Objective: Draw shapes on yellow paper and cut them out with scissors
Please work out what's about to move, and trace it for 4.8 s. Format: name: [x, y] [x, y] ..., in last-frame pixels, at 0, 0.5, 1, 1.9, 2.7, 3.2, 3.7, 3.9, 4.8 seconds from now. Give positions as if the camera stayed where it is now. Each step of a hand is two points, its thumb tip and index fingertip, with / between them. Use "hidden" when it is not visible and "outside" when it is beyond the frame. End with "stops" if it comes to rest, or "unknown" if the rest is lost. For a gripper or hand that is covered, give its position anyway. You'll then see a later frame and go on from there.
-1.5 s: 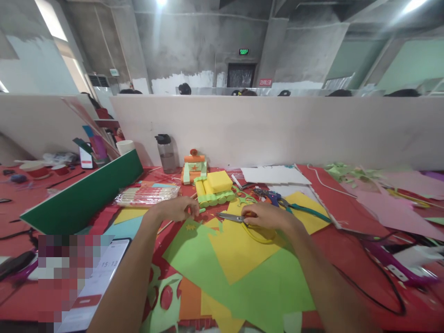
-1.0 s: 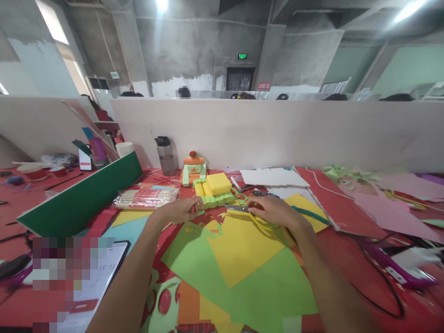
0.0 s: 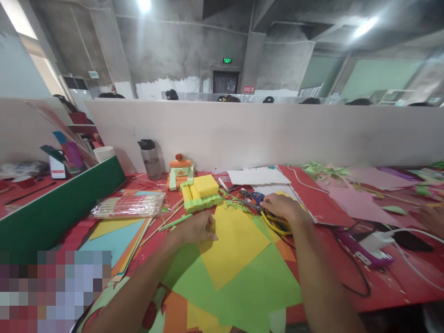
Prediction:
yellow paper sheet with notched edge: [232, 245] [232, 246] [233, 243] [229, 240] [226, 253] [226, 245] stops
light green pen: [179, 220] [179, 220] hidden hidden [188, 214] [184, 218] [187, 200] [199, 196] [209, 203]
left hand: [217, 240]/[211, 226] [216, 238]/[211, 233] [212, 232]/[210, 224] [206, 222]/[203, 223] [193, 216]/[190, 217] [180, 222]/[177, 223] [184, 202]/[187, 196] [195, 200]/[196, 202] [204, 225]/[205, 221]
right hand: [262, 204]/[265, 209] [236, 210]/[235, 207] [228, 218]/[228, 220] [228, 207]/[228, 212] [218, 229]/[218, 229] [225, 204]/[223, 206] [223, 202]/[222, 204] [212, 210]/[210, 204] [221, 197]/[214, 195]

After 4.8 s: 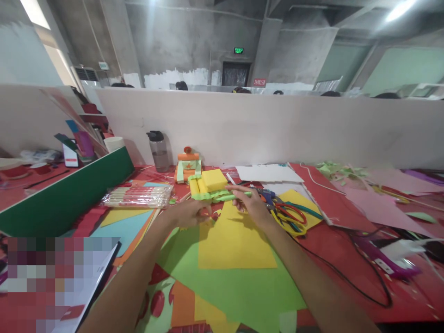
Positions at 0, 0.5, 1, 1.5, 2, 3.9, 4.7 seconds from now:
light green pen: [222, 198] [235, 208] [235, 210] [237, 212] stops
left hand: [212, 219]/[212, 216] [206, 234]/[215, 234] [193, 226]/[203, 230] [197, 231]/[213, 233] stops
right hand: [231, 192]/[223, 189] [230, 210]/[227, 207] [228, 210]/[233, 214] [225, 215]/[227, 218] [226, 218]/[227, 221] stops

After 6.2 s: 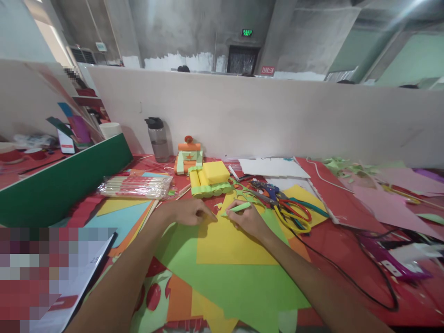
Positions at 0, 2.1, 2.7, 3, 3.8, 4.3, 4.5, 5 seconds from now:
light green pen: [239, 208] [240, 199] [229, 206] [226, 203] [190, 202] [177, 206] [172, 207] [172, 207]
left hand: [198, 221]/[215, 223] [212, 208]/[216, 197] [216, 211]/[221, 202] [225, 202]/[226, 206] [188, 199]/[184, 204] [208, 205]/[212, 208] [216, 214]/[222, 211] [221, 214]/[220, 219]
right hand: [227, 211]/[229, 215] [238, 195]/[237, 199] [227, 205]/[226, 206] [228, 202]/[226, 198] [225, 226]/[223, 206] [224, 230]/[220, 210] [225, 222]/[221, 211] [223, 215]/[227, 219]

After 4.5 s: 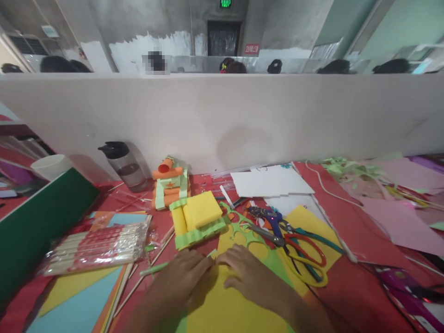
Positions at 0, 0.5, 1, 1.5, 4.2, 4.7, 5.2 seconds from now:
scissors with yellow and red handles: [291, 253] [291, 253] [291, 253] [291, 253] [291, 243] hidden hidden
yellow paper sheet with notched edge: [232, 303] [232, 303] [217, 298] [218, 246] [182, 209] [165, 216] [191, 210]
left hand: [209, 278]/[217, 269] [216, 282]/[216, 284] [202, 267]/[202, 271] [192, 252]/[189, 248] [192, 239]/[195, 238] [187, 240]/[195, 250] [200, 245]/[208, 253]
right hand: [223, 282]/[216, 267] [218, 280]/[224, 284] [229, 261]/[229, 245] [241, 259]/[236, 232] [278, 245]/[272, 225] unknown

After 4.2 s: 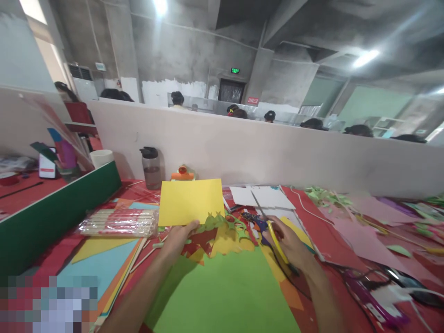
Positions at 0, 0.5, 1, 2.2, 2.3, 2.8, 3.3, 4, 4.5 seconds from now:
scissors with yellow and red handles: [273, 232] hidden hidden [231, 252] stops
yellow paper sheet with notched edge: [192, 202] [182, 200] [201, 201] [202, 203] [202, 202] [202, 203] [197, 206] [191, 218] [190, 219]
left hand: [200, 221]/[199, 226] [199, 215]/[202, 227] [207, 221]/[210, 233] [211, 223]/[213, 237] [210, 223]/[213, 235] [210, 222]/[213, 235] [208, 224]/[212, 239] [212, 226]/[214, 245] [214, 225]/[217, 233]

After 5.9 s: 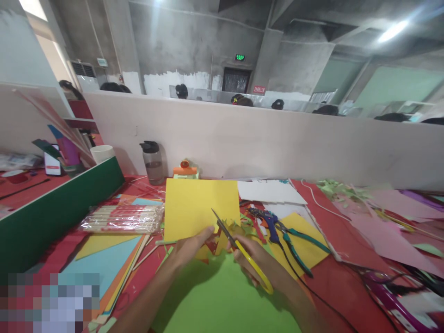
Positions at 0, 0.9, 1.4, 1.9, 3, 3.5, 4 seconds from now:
yellow paper sheet with notched edge: [201, 207] [201, 203] [202, 204] [203, 203] [224, 204] [229, 206] [228, 206]
left hand: [212, 226]/[213, 237] [211, 228]/[212, 245] [211, 226]/[212, 245] [212, 226]/[212, 246] [211, 218]/[212, 212] [210, 218]/[206, 212] [211, 217]/[206, 213]
right hand: [230, 247]/[228, 251] [229, 251]/[225, 248] [230, 251]/[226, 249] [229, 249]/[226, 249] [229, 250]/[227, 252] [227, 255]/[225, 254] [227, 256]/[226, 253]

